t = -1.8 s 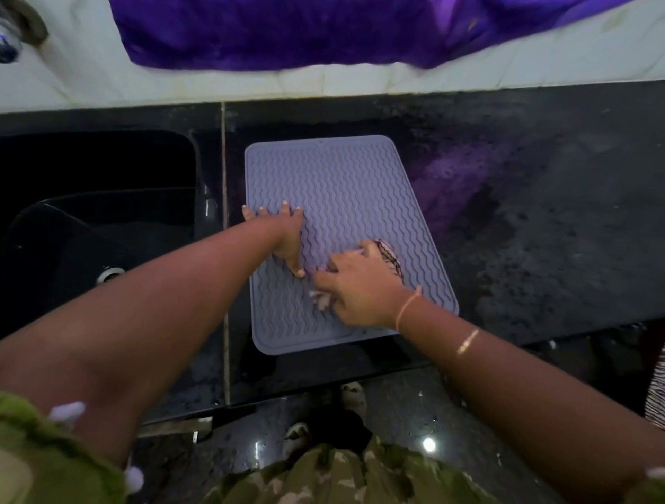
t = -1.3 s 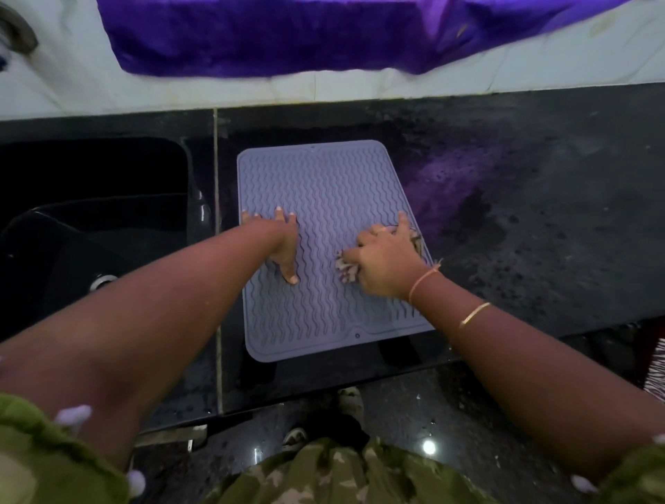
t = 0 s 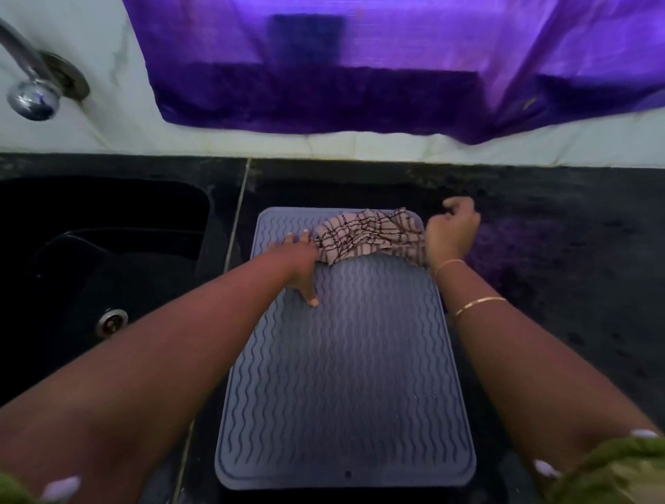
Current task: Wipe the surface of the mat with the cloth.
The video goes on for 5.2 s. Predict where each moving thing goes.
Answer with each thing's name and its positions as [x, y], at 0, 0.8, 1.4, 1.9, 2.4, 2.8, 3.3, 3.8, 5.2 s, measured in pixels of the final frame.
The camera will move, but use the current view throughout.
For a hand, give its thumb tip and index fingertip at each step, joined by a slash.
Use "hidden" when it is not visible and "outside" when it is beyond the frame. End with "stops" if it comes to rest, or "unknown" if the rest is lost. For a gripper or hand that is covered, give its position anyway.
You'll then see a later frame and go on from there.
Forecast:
checkered cloth: [371, 236] [375, 267] [392, 251] [397, 230] [399, 289] [386, 246] [390, 320] [399, 304] [407, 379]
left hand: [315, 304]/[313, 235] [314, 303]/[311, 228] [315, 302]/[312, 226] [315, 303]/[311, 225] [313, 294]/[315, 229] [312, 300]/[311, 227] [317, 299]/[310, 227] [309, 356]/[317, 272] [301, 407]/[311, 307]
right hand: [441, 222]/[436, 208] [342, 272]/[347, 264] [362, 245]/[357, 230] [366, 224]/[366, 202] [350, 294]/[357, 298] [343, 235]/[348, 226] [352, 336]/[362, 341] [344, 315]/[348, 297] [379, 373]/[371, 397]

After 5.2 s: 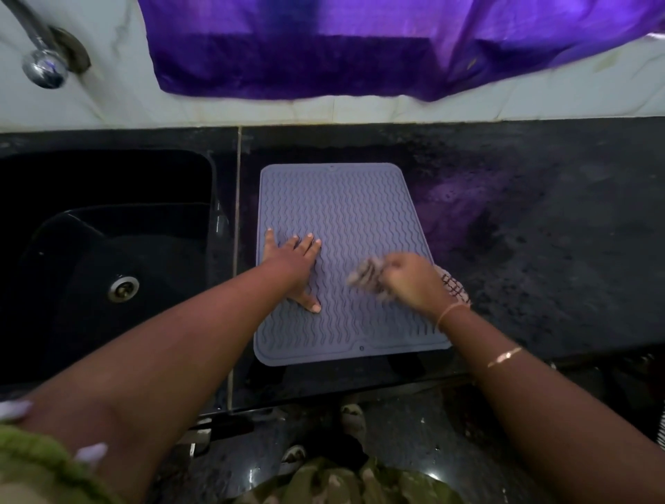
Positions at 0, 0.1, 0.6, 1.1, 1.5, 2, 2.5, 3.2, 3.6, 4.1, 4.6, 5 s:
checkered cloth: [400, 281] [406, 239] [350, 246] [350, 243] [391, 177] [356, 188] [339, 196] [373, 221] [365, 188] [394, 250] [368, 230] [387, 243]
left hand: [320, 309]/[317, 235] [319, 309]/[316, 234] [311, 288]/[318, 244] [309, 287]/[306, 224] [317, 230]/[314, 188] [344, 243]/[323, 186] [344, 246]/[322, 189] [338, 248]/[322, 186] [337, 251]/[322, 186] [339, 250]/[322, 185] [339, 248]/[322, 185] [342, 246]/[325, 205]
right hand: [380, 266]/[376, 282] [395, 217]/[379, 227] [417, 208]/[412, 200] [333, 245]/[347, 231] [389, 165]/[405, 140] [340, 183]/[346, 169] [326, 178]/[330, 160] [353, 202]/[349, 185] [356, 165]/[359, 153] [377, 228]/[369, 222] [362, 226]/[360, 212] [373, 233]/[376, 222]

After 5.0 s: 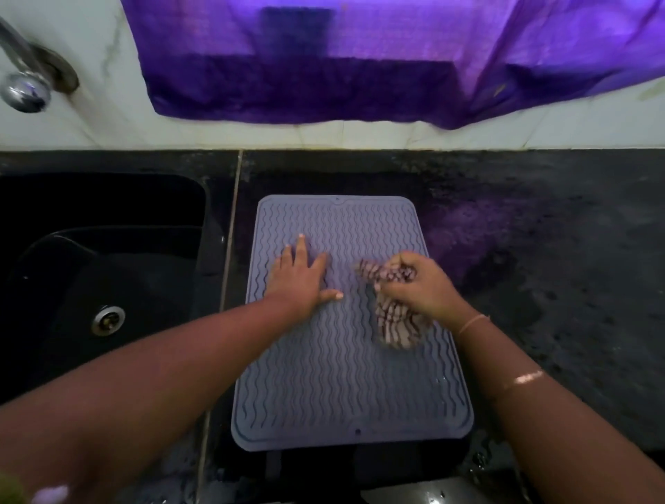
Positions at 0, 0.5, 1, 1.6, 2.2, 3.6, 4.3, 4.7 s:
checkered cloth: [395, 301] [374, 308] [393, 318] [393, 400] [360, 390] [362, 382] [441, 367] [413, 256]
left hand: [343, 295]/[327, 245] [325, 354]/[322, 264] [303, 393]/[329, 295] [297, 392]/[329, 291] [295, 381]/[328, 291] [295, 370]/[328, 291] [295, 391]/[327, 293] [328, 277]/[320, 240]
right hand: [379, 288]/[383, 276] [369, 313]/[356, 283] [371, 302]/[367, 281] [362, 398]/[364, 392] [337, 397]/[341, 388] [334, 388]/[332, 373] [403, 338]/[407, 340] [414, 233]/[406, 224]

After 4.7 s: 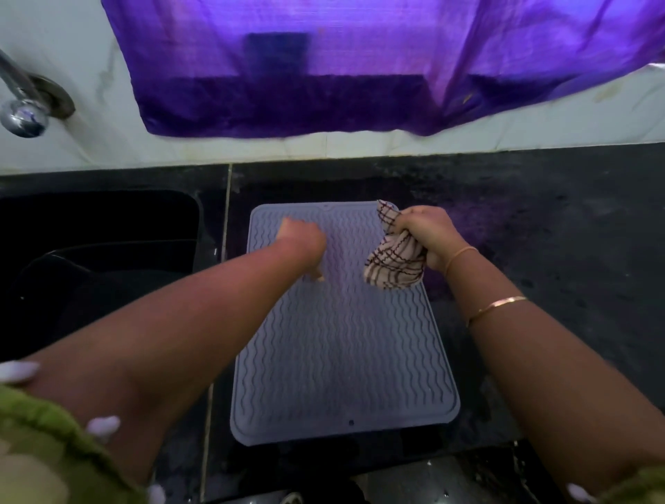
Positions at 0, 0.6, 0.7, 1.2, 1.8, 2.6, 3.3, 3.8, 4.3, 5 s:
checkered cloth: [396, 253] [353, 217] [352, 219] [379, 210] [385, 224] [370, 254] [373, 298] [353, 264] [381, 280] [371, 373]
left hand: [319, 277]/[309, 243] [319, 288]/[323, 231] [319, 284]/[322, 232] [316, 283]/[320, 220] [317, 284]/[320, 219] [320, 285]/[321, 218] [321, 288]/[320, 218] [324, 288]/[320, 218] [322, 302]/[323, 259] [310, 357]/[325, 289]
right hand: [395, 231]/[387, 223] [380, 188]/[390, 178] [333, 197]/[347, 185] [354, 223]/[382, 198] [376, 209]/[386, 199] [369, 238]/[346, 223] [377, 290]/[365, 293] [346, 276]/[346, 249] [371, 277]/[364, 259] [373, 379]/[365, 372]

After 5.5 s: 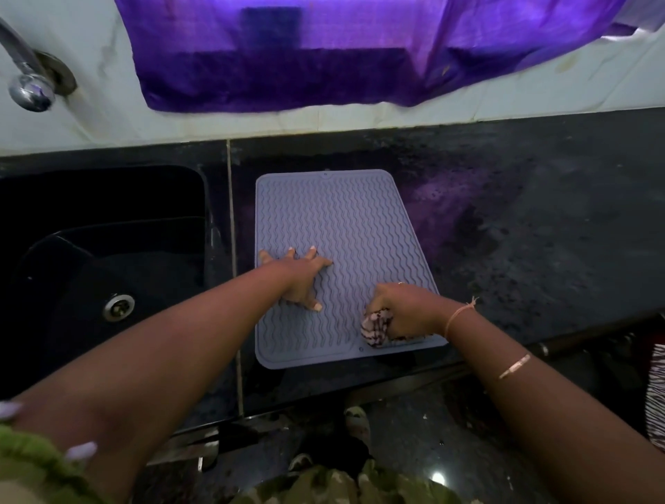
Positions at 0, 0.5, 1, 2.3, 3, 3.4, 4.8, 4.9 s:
checkered cloth: [382, 324] [424, 250] [361, 154] [359, 219] [362, 240] [349, 200] [374, 307] [371, 295]
left hand: [320, 308]/[328, 257] [322, 308]/[330, 255] [308, 234]/[304, 223] [318, 240]/[296, 188] [320, 238]/[296, 185] [329, 246]/[320, 201] [333, 283]/[321, 237] [331, 288]/[321, 244]
right hand: [386, 331]/[370, 326] [414, 234]/[409, 221] [388, 140]/[386, 127] [371, 224]/[357, 206] [371, 250]/[363, 232] [349, 220]/[347, 191] [373, 322]/[370, 301] [371, 310]/[377, 300]

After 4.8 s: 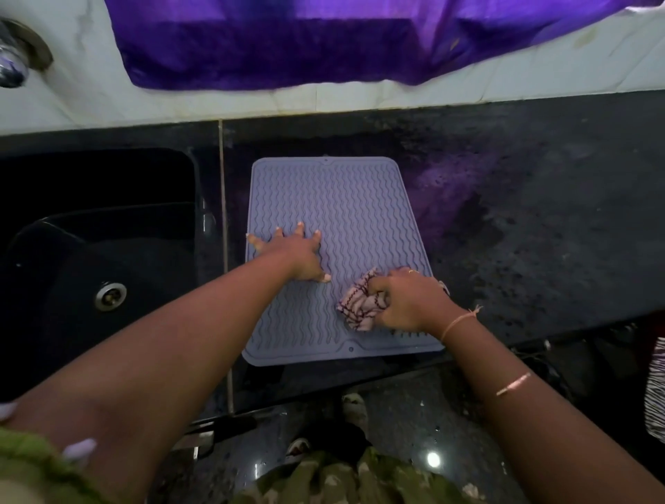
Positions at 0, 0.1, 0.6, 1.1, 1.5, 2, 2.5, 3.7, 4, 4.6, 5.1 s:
checkered cloth: [372, 301] [368, 289] [350, 291] [393, 290] [392, 304] [427, 293] [398, 153] [358, 169] [376, 164] [366, 174] [375, 176]
left hand: [330, 275]/[318, 227] [328, 281]/[318, 234] [317, 303]/[319, 243] [325, 309]/[317, 242] [325, 310]/[316, 242] [328, 310]/[315, 242] [330, 264]/[313, 230] [332, 242]/[297, 178] [333, 241]/[296, 176] [336, 234]/[293, 173] [338, 232]/[295, 172]
right hand: [370, 318]/[368, 295] [368, 305]/[375, 295] [343, 306]/[341, 274] [400, 292]/[386, 274] [353, 326]/[354, 293] [398, 308]/[397, 280] [407, 153]/[414, 128] [343, 163]/[334, 154] [364, 152]/[359, 147] [361, 157]/[355, 148] [362, 170]/[377, 157]

